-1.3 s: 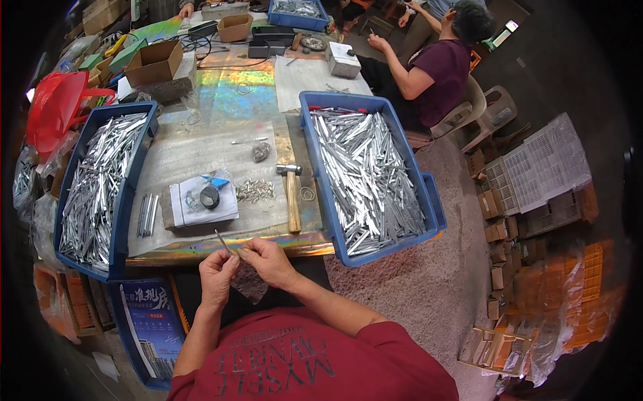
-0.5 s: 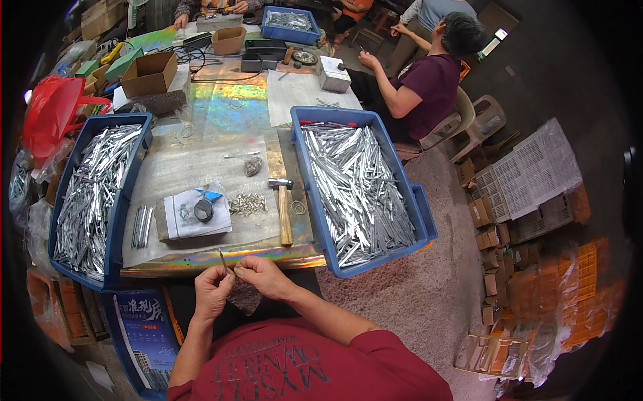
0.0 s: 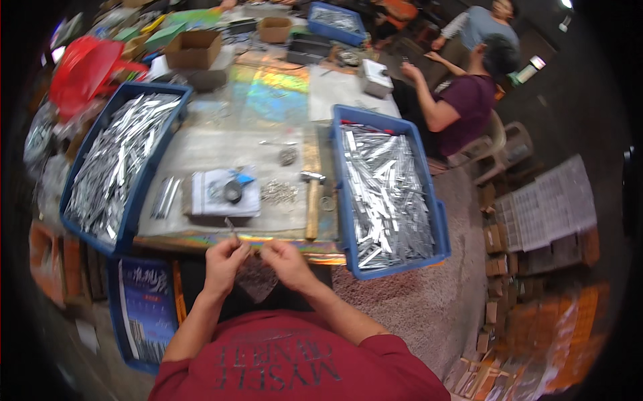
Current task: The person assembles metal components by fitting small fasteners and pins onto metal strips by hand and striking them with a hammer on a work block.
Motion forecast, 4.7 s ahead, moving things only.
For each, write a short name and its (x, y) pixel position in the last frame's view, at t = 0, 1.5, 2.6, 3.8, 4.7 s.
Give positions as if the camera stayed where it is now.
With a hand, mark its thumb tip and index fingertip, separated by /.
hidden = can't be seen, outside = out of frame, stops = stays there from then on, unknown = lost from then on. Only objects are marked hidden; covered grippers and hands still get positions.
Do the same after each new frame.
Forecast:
thin silver metal strip: (235, 234) (231, 235) (217, 178) (235, 187) (237, 194)
left hand: (247, 246)/(247, 254) (242, 240)/(244, 237) (226, 181)/(225, 180) (238, 183)/(236, 180) (233, 187)/(232, 182)
right hand: (262, 250)/(263, 258) (260, 243)/(252, 243) (271, 248)/(263, 250) (233, 180)/(233, 177) (304, 214)/(313, 198)

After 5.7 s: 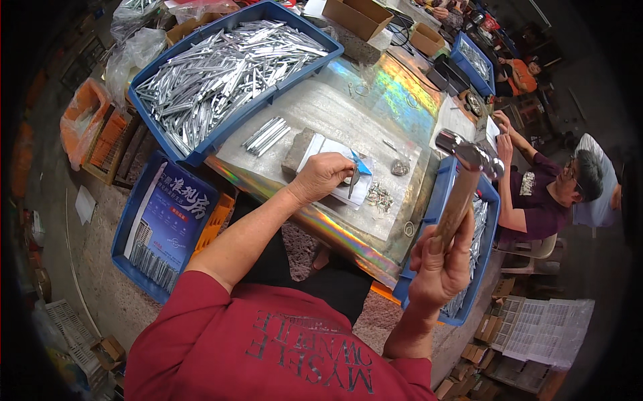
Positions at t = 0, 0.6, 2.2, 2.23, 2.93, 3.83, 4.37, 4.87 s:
wooden-handled hammer: (460, 195) (383, 191) (406, 224) stops
thin silver metal strip: (354, 180) (356, 183) (344, 231) (344, 231) (339, 209) (272, 141) hidden hidden
left hand: (353, 172)/(353, 167) (353, 173)/(353, 170) (344, 231)/(346, 228) (344, 232)/(346, 228) (326, 217)/(325, 211) (260, 141)/(252, 140) (210, 120)/(201, 115) (201, 106)/(197, 108)
right hand: (426, 232)/(450, 202) (387, 225)/(401, 195) (347, 233)/(355, 223) (347, 234)/(354, 225) (370, 227)/(361, 220) (359, 238)/(351, 237) (347, 241)/(339, 241) (344, 245)/(337, 243)

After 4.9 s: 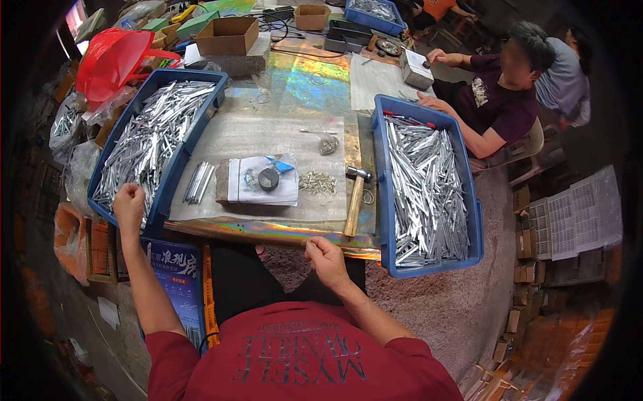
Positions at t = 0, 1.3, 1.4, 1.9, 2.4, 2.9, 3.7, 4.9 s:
thin silver metal strip: hidden (286, 234) (287, 239) (271, 227) (272, 229) (275, 231) (287, 230) (269, 225)
left hand: (140, 188)/(139, 192) (274, 235)/(277, 221) (275, 237)/(280, 224) (277, 236)/(276, 229) (279, 239)/(283, 235) (284, 241)/(288, 239) (294, 236)/(298, 238) (275, 228)/(279, 226)
right hand: (308, 243)/(304, 244) (303, 248)/(304, 259) (303, 249)/(303, 260) (329, 201)/(331, 199) (337, 200)/(339, 199) (335, 204)/(333, 206) (300, 233)/(302, 235) (298, 238)/(295, 244)

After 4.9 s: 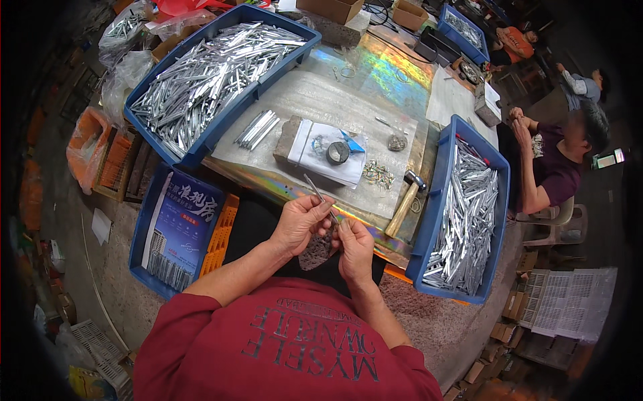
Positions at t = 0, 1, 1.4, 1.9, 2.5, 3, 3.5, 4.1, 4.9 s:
wooden-handled hammer: (405, 203) (405, 203) (405, 203) (405, 203) (405, 203) (405, 203) (405, 203) (405, 203) (377, 173)
thin silver metal strip: (320, 197) (319, 201) (323, 208) (314, 178) (321, 134) (332, 141) (339, 147) (342, 157) (344, 159)
left hand: (327, 203)/(330, 202) (325, 203)/(331, 205) (330, 215)/(334, 211) (322, 183)/(327, 184) (329, 137)/(331, 134) (335, 142)/(335, 138) (340, 149)/(340, 143) stops
right hand: (345, 220)/(338, 225) (345, 221)/(338, 227) (346, 220)/(338, 225) (345, 214)/(338, 208) (352, 224)/(343, 223) (358, 219)/(348, 219) (344, 139)/(346, 130) (347, 195)/(353, 173) (375, 207)/(385, 182)

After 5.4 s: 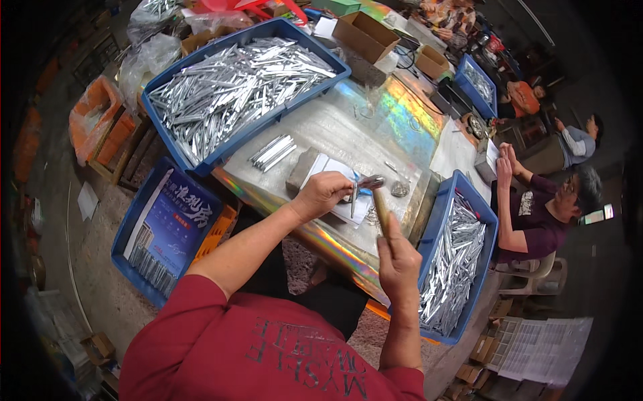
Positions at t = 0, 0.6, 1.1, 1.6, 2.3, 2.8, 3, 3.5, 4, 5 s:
wooden-handled hammer: (382, 209) (412, 214) (404, 245) (404, 243) (400, 249) stops
thin silver metal strip: (354, 199) (351, 199) (352, 190) (336, 220) (348, 256) (344, 245) (282, 185) (276, 156) hidden hidden
left hand: (352, 184)/(352, 179) (350, 189)/(349, 185) (350, 180)/(349, 176) (333, 217)/(331, 216) (340, 255)/(341, 247) (327, 243)/(324, 238) (283, 185)/(281, 184) (259, 150)/(258, 153) (247, 139)/(246, 135) (221, 101)/(217, 102)
right hand: (384, 234)/(396, 209) (401, 241)/(417, 219) (403, 250)/(405, 241) (387, 255)/(400, 246) (356, 257)/(356, 254) (366, 247)/(352, 245) (365, 253)/(356, 249) (355, 260)/(346, 259) (353, 262)/(345, 261) (347, 265)/(339, 264)

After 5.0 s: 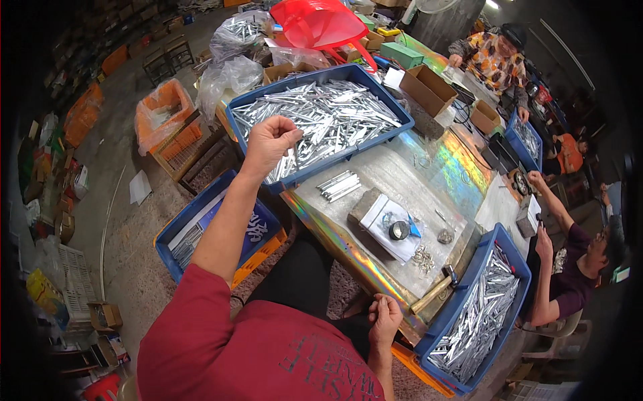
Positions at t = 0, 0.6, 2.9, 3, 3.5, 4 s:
left hand: (301, 132)/(298, 131) (366, 238)/(365, 236) (373, 272)/(372, 276) (376, 271)/(375, 275) stops
right hand: (385, 297)/(378, 295) (374, 282)/(363, 280) (419, 275)/(420, 276) (413, 279)/(414, 275) (383, 288)/(390, 279) (381, 287)/(391, 279)

